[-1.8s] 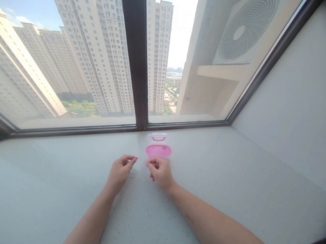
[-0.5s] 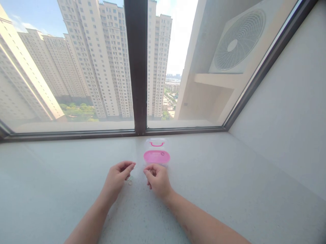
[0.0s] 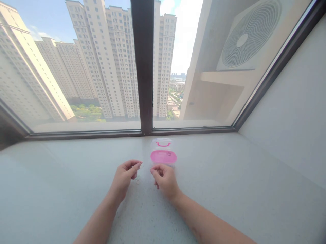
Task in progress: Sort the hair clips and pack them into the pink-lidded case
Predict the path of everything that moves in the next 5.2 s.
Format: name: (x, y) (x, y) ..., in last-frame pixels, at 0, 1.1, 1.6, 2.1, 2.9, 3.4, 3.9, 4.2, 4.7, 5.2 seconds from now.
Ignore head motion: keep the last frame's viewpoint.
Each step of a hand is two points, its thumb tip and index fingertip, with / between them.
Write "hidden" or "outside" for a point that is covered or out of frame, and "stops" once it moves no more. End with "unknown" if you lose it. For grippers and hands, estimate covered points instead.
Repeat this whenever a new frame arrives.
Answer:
left hand: (141, 163)/(142, 165) (137, 160)/(136, 161) (140, 161)/(140, 162) (141, 163)/(141, 163) stops
right hand: (152, 170)/(151, 172) (154, 168)/(153, 170) (154, 167)/(154, 169) (157, 164)/(156, 166) stops

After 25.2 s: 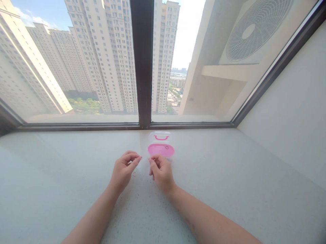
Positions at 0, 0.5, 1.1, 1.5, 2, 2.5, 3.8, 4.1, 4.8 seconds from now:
right hand: (151, 160)/(150, 162) (151, 160)/(150, 162) (151, 160)/(150, 162) (151, 160)/(150, 162) (151, 162)/(150, 163) (149, 161)/(149, 164) (145, 164)/(145, 166) (146, 163)/(146, 165) (150, 160)/(150, 163)

